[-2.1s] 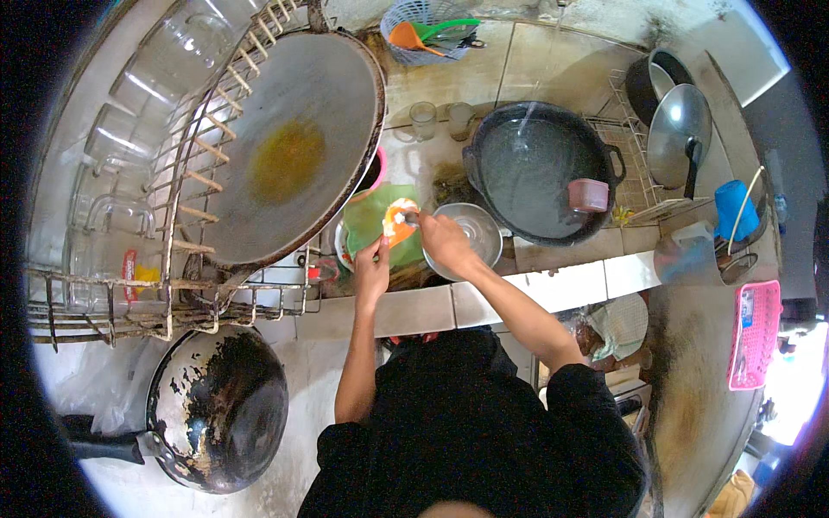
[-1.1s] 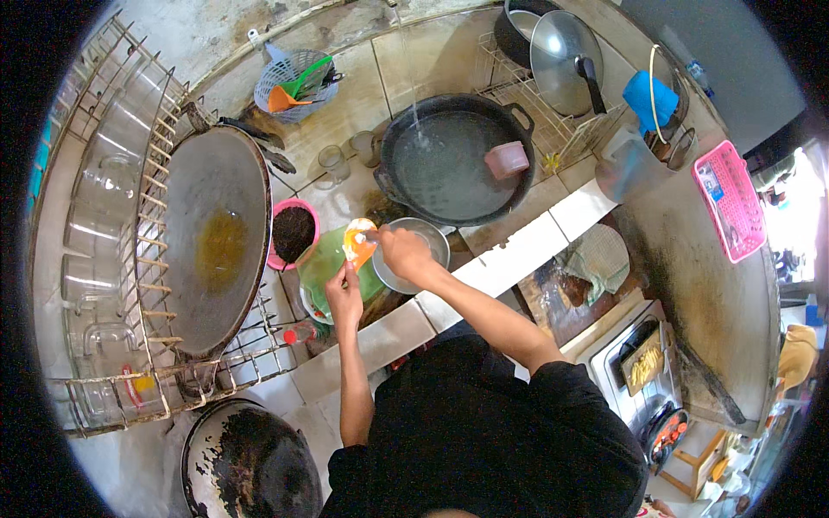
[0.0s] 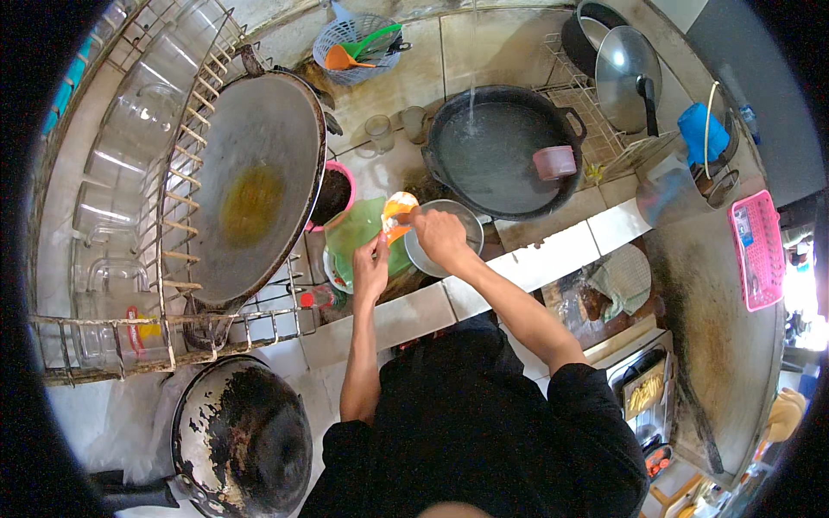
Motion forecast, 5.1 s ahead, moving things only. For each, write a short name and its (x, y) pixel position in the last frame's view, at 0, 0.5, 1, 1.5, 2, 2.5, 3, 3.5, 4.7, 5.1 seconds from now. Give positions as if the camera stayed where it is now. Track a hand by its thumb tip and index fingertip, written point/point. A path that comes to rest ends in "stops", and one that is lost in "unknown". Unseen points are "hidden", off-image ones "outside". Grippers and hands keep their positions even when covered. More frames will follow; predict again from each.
orange plastic rice paddle: (398, 216) (406, 227) (402, 237) (397, 225) (387, 228) (378, 241) (367, 242) (376, 227) (392, 242) (392, 244)
metal spoon: (405, 219) (414, 233) (413, 231) (401, 236) (388, 235) (380, 248) (369, 248) (378, 233) (409, 248) (407, 252)
left hand: (384, 236)/(385, 251) (393, 244)/(396, 258) (393, 258)/(403, 258) (403, 246)/(406, 245) (397, 248)/(394, 246) (390, 258)/(386, 257) (381, 262)/(376, 259) (392, 249)/(380, 244) (387, 260)/(380, 251) (386, 261)/(381, 255)
right hand: (418, 224)/(421, 227) (425, 234)/(428, 236) (423, 238)/(438, 232) (408, 250)/(413, 266) (473, 50)/(473, 42) outside outside (406, 236)/(418, 237) (418, 243)/(424, 244) (407, 252)/(419, 255)

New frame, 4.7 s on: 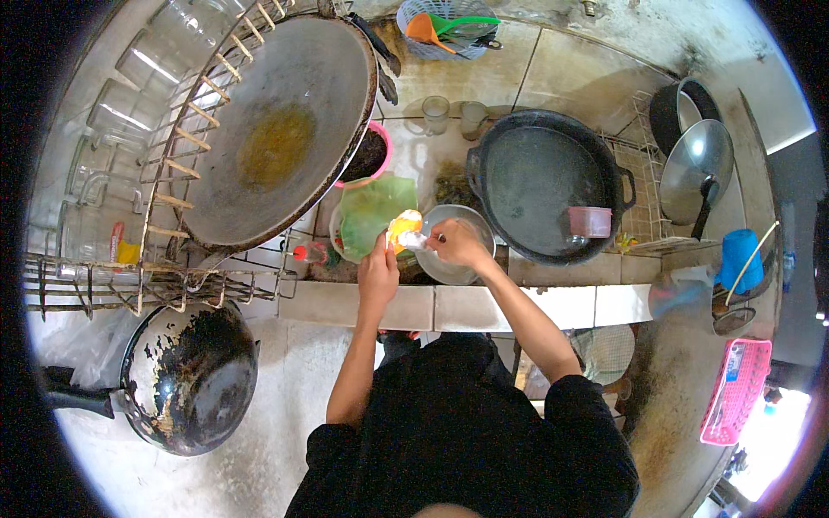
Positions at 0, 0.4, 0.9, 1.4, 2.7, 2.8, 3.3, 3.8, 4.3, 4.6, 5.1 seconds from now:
orange plastic rice paddle: (404, 231) (403, 232) (401, 233) (397, 242) (396, 251) (397, 251) (389, 238) (391, 242) stops
metal spoon: (418, 241) (415, 245) (414, 239) (420, 241) (408, 237) (408, 237) (409, 239) (412, 241) (414, 237) (411, 236) (399, 236)
left hand: (391, 246)/(389, 234) (390, 247)/(388, 238) (388, 248)/(384, 246) (381, 255)/(379, 255) (382, 258)/(378, 260) (383, 258)/(378, 260) (377, 249)/(372, 252) (377, 257)/(375, 249) (378, 257)/(377, 251) (375, 259)/(375, 254) (377, 258)/(375, 260)
right hand: (428, 240)/(434, 243) (414, 245)/(425, 251) (418, 242)/(427, 250) (422, 243)/(430, 248) (414, 234)/(419, 231) (414, 234)/(419, 231) (419, 237)/(428, 236) (415, 242)/(426, 243) (419, 235)/(426, 235) (416, 234)/(424, 233) (406, 233)/(411, 232)

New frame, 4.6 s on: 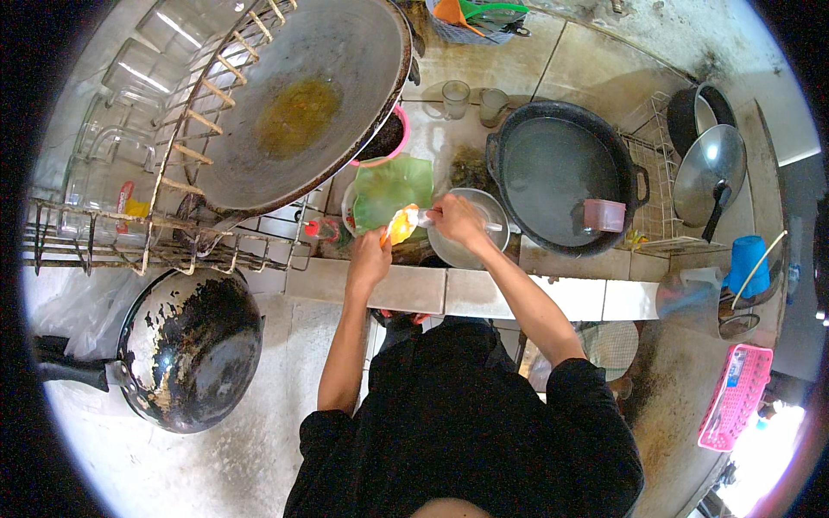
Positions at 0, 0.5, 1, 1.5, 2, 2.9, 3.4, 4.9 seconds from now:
metal spoon: (426, 218) (415, 217) (427, 211) (417, 221) (422, 206) (423, 206) (418, 217) (413, 233)
left hand: (388, 238)/(389, 234) (390, 237)/(388, 239) (390, 233)/(388, 223) (386, 232)/(387, 219) (390, 235)/(391, 229) (393, 233)/(394, 222) (395, 233)/(396, 225) (396, 234)/(404, 247)
right hand: (431, 215)/(439, 215) (421, 214)/(427, 213) (439, 212)/(444, 212) (422, 226)/(431, 230) (431, 208)/(438, 209) (434, 206)/(440, 201) (433, 221)/(432, 219) (415, 231)/(426, 237)

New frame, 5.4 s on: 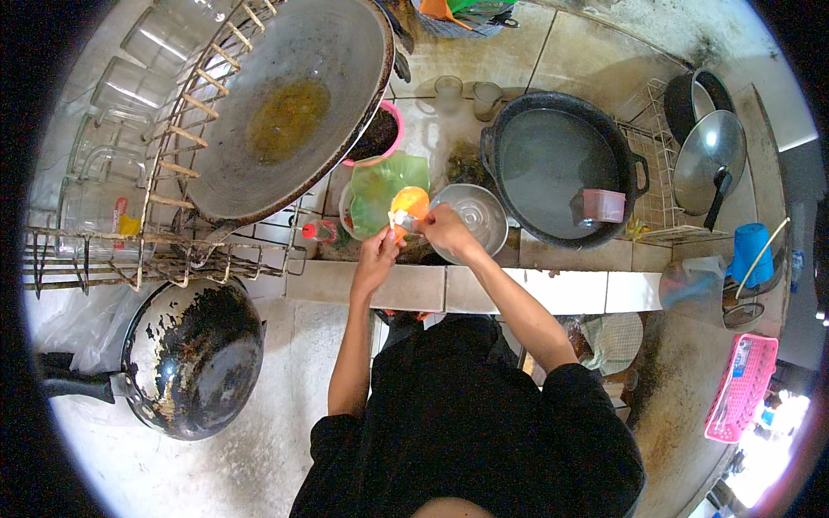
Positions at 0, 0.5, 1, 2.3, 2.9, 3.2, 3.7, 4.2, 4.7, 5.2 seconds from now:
orange plastic rice paddle: (408, 207) (405, 203) (409, 206) (396, 194) (389, 196) (375, 196) (394, 198) (399, 194) stops
metal spoon: (409, 224) (408, 228) (415, 210) (408, 213) (411, 194) (419, 207) (401, 230) (401, 226) (408, 220) (411, 207)
left hand: (394, 232)/(403, 231) (391, 229)/(396, 214) (396, 230)/(402, 218) (382, 223)/(395, 218) (379, 224)/(380, 211) (379, 223)/(374, 209) (390, 236)/(385, 211) stops
right hand: (415, 224)/(427, 230) (408, 228)/(421, 237) (414, 211)/(424, 226) (414, 213)/(428, 215) (417, 197)/(431, 204) (424, 211)/(436, 215) (404, 232)/(415, 238) (405, 226)/(417, 237) (407, 220)/(420, 233) (411, 210)/(428, 225)

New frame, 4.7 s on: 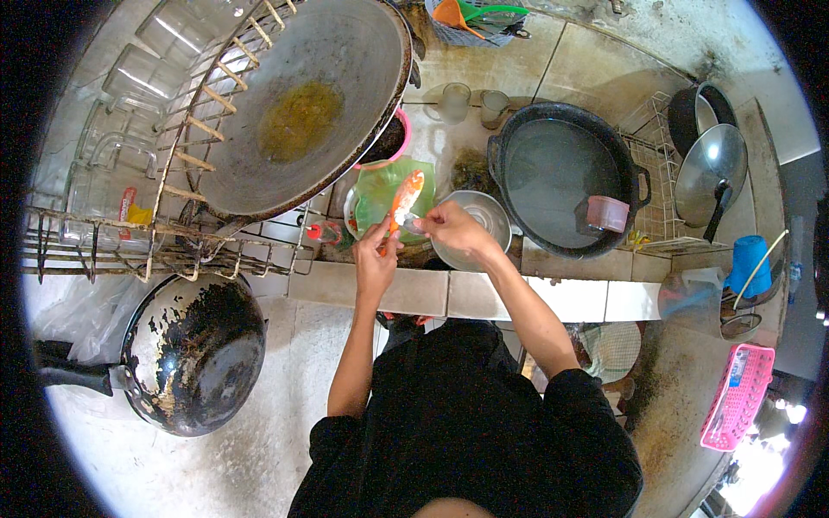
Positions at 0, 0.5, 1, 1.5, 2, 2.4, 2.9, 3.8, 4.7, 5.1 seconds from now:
metal spoon: (414, 224) (418, 211) (417, 218) (406, 229) (410, 226) (413, 217) (426, 198) (424, 203) (417, 218) (428, 201)
right hand: (413, 224)/(426, 238) (418, 214)/(434, 230) (417, 219)/(433, 232) (409, 227)/(421, 237) (412, 223)/(424, 230) (416, 217)/(429, 224) (427, 198)/(443, 212) (424, 202)/(440, 218) (420, 218)/(433, 224) (431, 199)/(442, 205)

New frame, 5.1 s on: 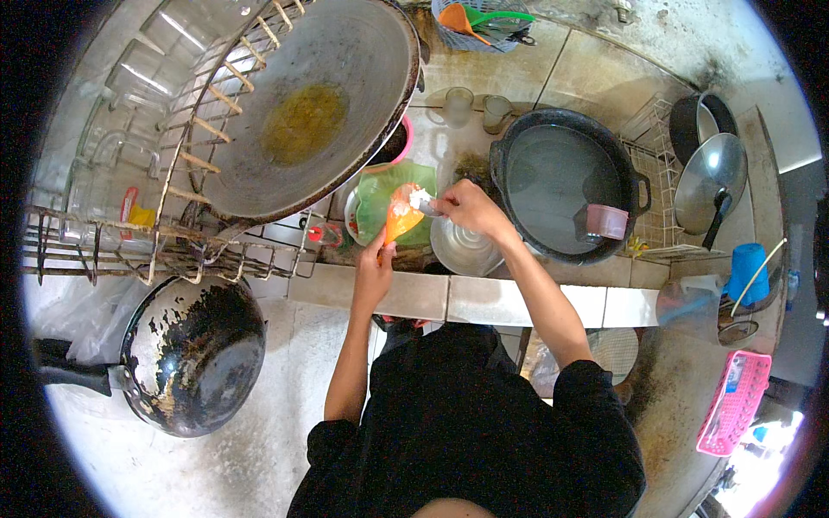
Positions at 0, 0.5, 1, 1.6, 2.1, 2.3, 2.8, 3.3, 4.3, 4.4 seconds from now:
metal spoon: (430, 206) (420, 234) (430, 220) (428, 227) (434, 208) (430, 211) (404, 234) stops
right hand: (434, 203)/(444, 209) (423, 233)/(439, 240) (430, 218)/(446, 226) (432, 227)/(446, 229) (438, 207)/(451, 210) (434, 208)/(448, 210) (406, 234)/(424, 246) stops

